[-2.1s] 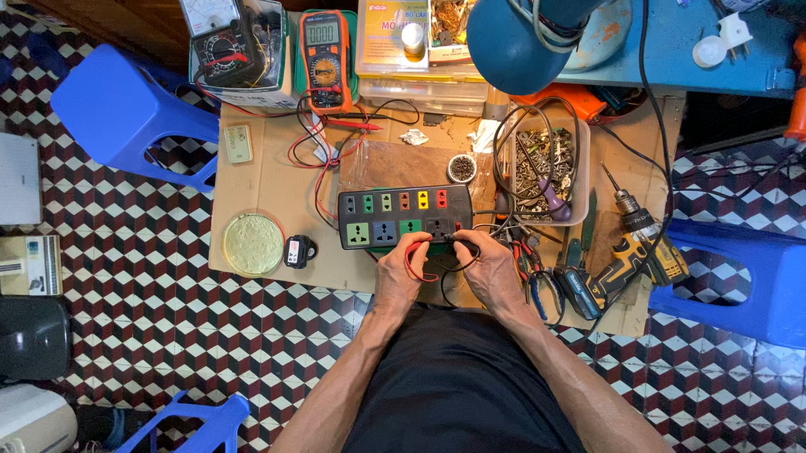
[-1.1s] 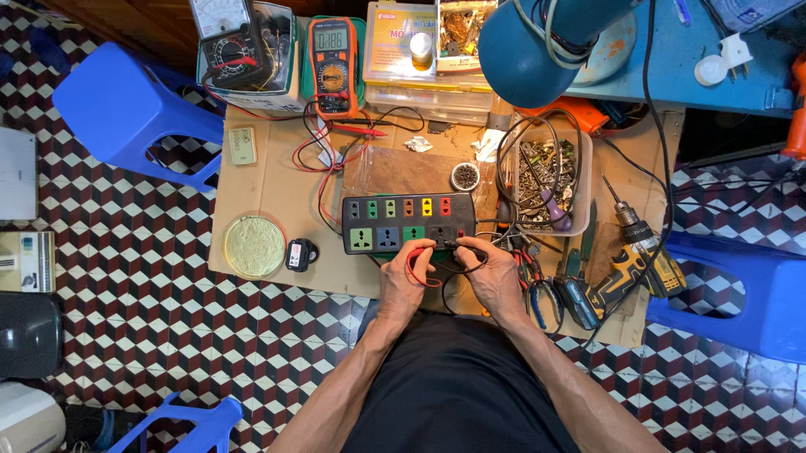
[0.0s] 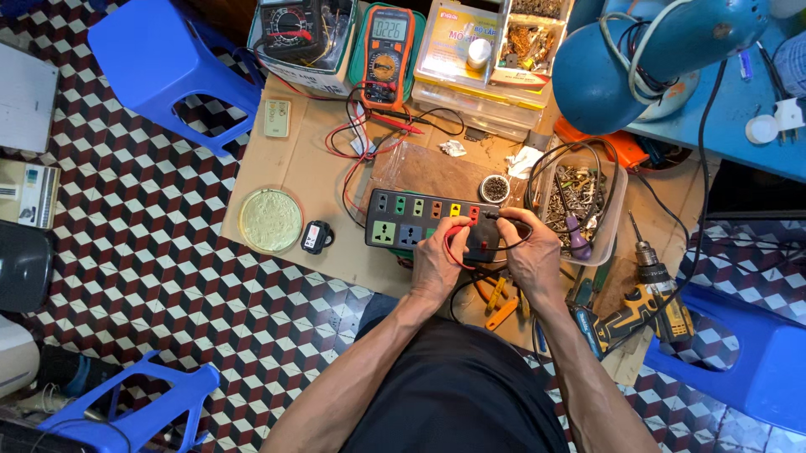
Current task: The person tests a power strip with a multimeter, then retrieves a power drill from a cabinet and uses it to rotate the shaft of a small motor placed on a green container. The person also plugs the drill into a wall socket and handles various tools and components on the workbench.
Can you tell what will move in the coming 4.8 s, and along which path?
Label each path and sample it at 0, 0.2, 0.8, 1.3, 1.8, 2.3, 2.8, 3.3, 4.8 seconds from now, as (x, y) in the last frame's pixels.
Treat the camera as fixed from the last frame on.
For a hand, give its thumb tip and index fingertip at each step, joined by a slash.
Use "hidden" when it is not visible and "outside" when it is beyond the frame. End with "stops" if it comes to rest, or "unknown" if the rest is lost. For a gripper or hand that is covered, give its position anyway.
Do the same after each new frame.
black power strip with colored sockets: (432, 224) (432, 224) (432, 224) (432, 224) (432, 224) (432, 224) (432, 224) (432, 224) (430, 196)
red multimeter probe: (458, 229) (458, 232) (472, 241) (474, 228) (473, 224) (471, 226) (413, 203) (429, 192) (362, 179)
black multimeter probe: (505, 219) (503, 215) (491, 217) (494, 209) (491, 208) (487, 212) (512, 229) (492, 250) (488, 240)
left hand: (467, 230)/(467, 220) (466, 232)/(466, 223) (466, 252)/(479, 233) (470, 248)/(478, 233) (471, 245)/(476, 234) (466, 244)/(472, 232) (420, 212)/(425, 201) (446, 208)/(438, 186) (383, 203)/(377, 171)
right hand: (502, 221)/(502, 214) (499, 217)/(499, 210) (495, 215)/(493, 209) (489, 205)/(488, 202) (485, 203)/(485, 205) (482, 205)/(481, 208) (511, 207)/(511, 204) (484, 242)/(489, 233) (490, 246)/(495, 235)

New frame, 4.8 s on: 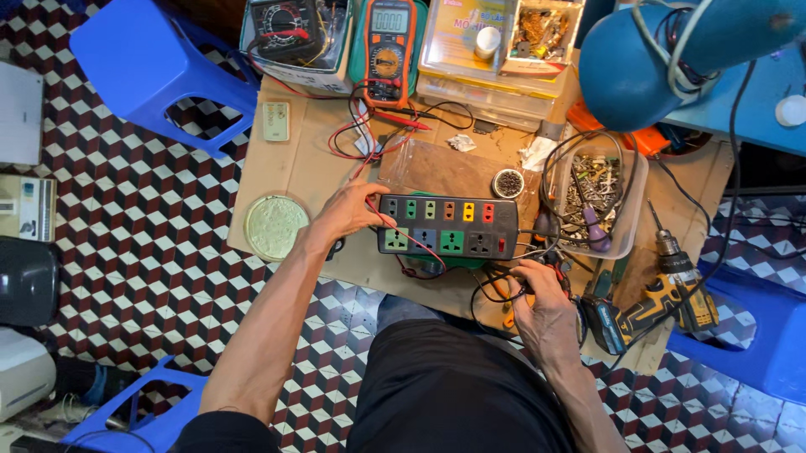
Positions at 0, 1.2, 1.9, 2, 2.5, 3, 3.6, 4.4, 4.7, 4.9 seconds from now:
black power strip with colored sockets: (447, 228) (483, 226) stops
red multimeter probe: (370, 201) (375, 216) (379, 196) (378, 195) (388, 208) (402, 211) (425, 222) (452, 321) (402, 277) (384, 217)
black multimeter probe: (510, 274) (464, 238) (427, 222) (427, 222) (419, 224) (425, 221) (426, 220) (439, 250) (416, 246) (442, 261)
left hand: (393, 227)/(386, 192) (381, 209)/(379, 189) (404, 193)/(406, 179) (408, 195)/(411, 182) (419, 198)/(422, 188) (418, 190)/(426, 178) (418, 185)/(424, 175) (390, 226)/(403, 226) (343, 202)/(359, 215) (341, 181)/(343, 178)
right hand: (512, 282)/(517, 269) (464, 253)/(471, 232) (430, 236)/(437, 223) (429, 236)/(436, 223) (423, 236)/(428, 223) (429, 238)/(435, 224) (433, 240)/(435, 221) (425, 264)/(429, 245) (389, 289)/(396, 245) (430, 294)/(442, 266)

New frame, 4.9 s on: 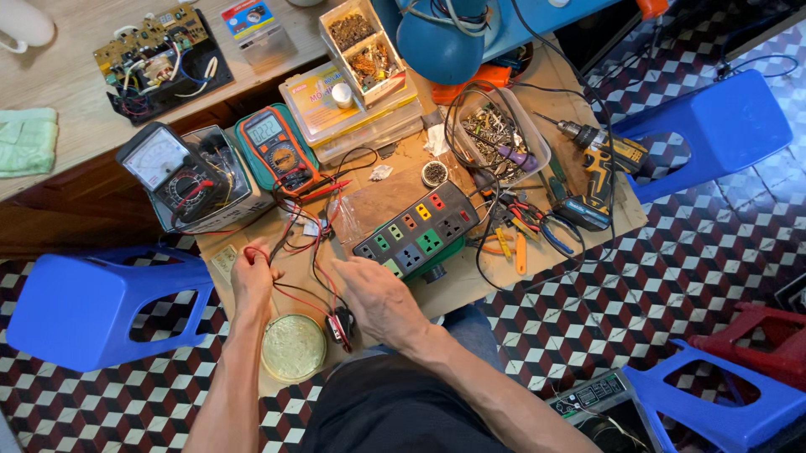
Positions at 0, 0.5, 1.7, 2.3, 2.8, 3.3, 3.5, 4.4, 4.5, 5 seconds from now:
black power strip with colored sockets: (416, 234) (416, 234) (401, 263) (407, 246) (417, 235) (437, 202) stops
red multimeter probe: (262, 247) (306, 189) stops
left hand: (259, 244)/(265, 242) (373, 274)/(340, 229) (353, 278)/(393, 293) (382, 303)/(365, 244) (376, 254)/(348, 217) (383, 215)/(374, 194) (387, 187)/(389, 185) outside outside outside
right hand: (346, 291)/(337, 261) (452, 310)/(451, 290) (472, 263)/(469, 252) (471, 265)/(468, 255) (469, 262)/(469, 250) (503, 224)/(496, 228) (550, 177)/(537, 202) outside outside outside

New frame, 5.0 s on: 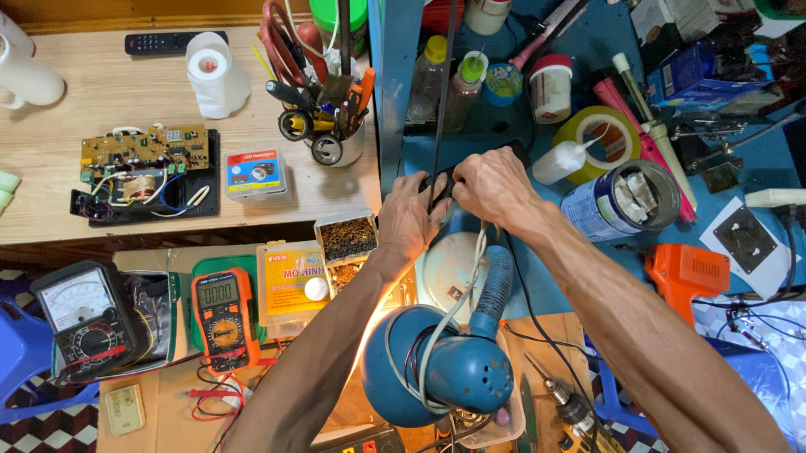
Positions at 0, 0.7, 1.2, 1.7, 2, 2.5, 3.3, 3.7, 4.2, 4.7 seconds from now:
black power strip with colored sockets: (359, 443) (359, 443) outside outside outside outside outside outside outside outside
black power plug with cord: (453, 182) (731, 327) (492, 428) outside outside (647, 343) outside outside hidden hidden
left hand: (447, 204)/(444, 175) (350, 285)/(344, 261) outside/(349, 450) outside outside outside outside outside outside outside
right hand: (461, 185)/(459, 179) (712, 381)/(714, 336) (479, 443)/(480, 448) outside outside (627, 344)/(642, 351) outside/(657, 449) outside unknown

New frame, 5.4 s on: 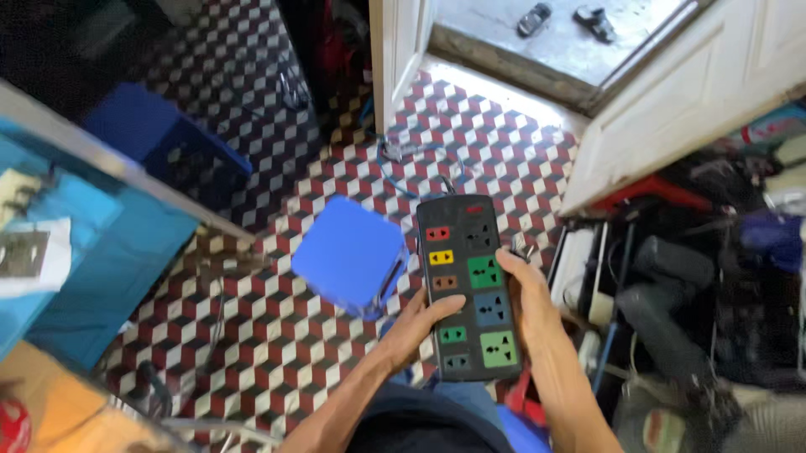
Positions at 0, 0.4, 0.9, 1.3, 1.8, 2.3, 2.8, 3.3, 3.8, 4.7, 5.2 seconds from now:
black power strip with colored sockets: (469, 288) (492, 234) (413, 184) (424, 201) (425, 152) (430, 89) (451, 71) (466, 71) (471, 75) (476, 89) (482, 94)
metal air spray gun with blue hose: (397, 150) (397, 150) (397, 150) (397, 150) (479, 169) (519, 112) (511, 118) (483, 105) (504, 95) (481, 98) (487, 75)
left hand: (457, 302)/(456, 288) (489, 238)/(493, 237) (431, 180)/(414, 194) (428, 194)/(418, 215) (426, 149)/(420, 159) (429, 93)/(429, 97) (440, 74)/(450, 80) (451, 64)/(463, 73) (453, 68)/(466, 79) (456, 75)/(479, 95) (463, 80)/(483, 101)
right hand: (503, 260)/(484, 257) (506, 202)/(485, 211) (484, 192)/(485, 193) (432, 166)/(421, 153) (490, 175)/(485, 166) (509, 117)/(511, 118) (498, 125)/(503, 139) (474, 115)/(478, 120) (490, 102)/(494, 119) (471, 104)/(478, 114) (473, 77)/(481, 92)

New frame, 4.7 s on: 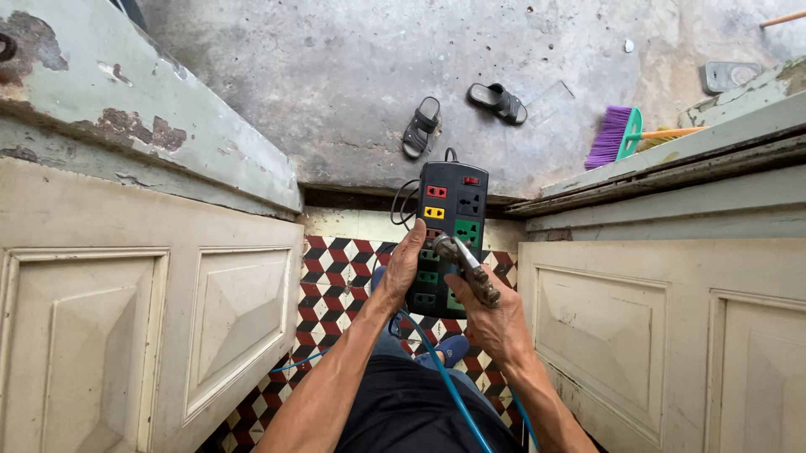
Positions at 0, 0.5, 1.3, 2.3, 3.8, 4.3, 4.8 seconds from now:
black power strip with colored sockets: (448, 239) (458, 246) (462, 261) (352, 297) outside outside outside
metal air spray gun with blue hose: (465, 266) (478, 238) (502, 244) (459, 209) (131, 218) hidden hidden
left hand: (418, 225)/(447, 235) (432, 235)/(452, 241) (438, 253)/(448, 249) (326, 302)/(337, 292) outside outside outside
right hand: (453, 283)/(460, 289) (459, 249)/(465, 257) (494, 263)/(497, 264) (447, 227)/(447, 222) (19, 107)/(12, 116) outside outside

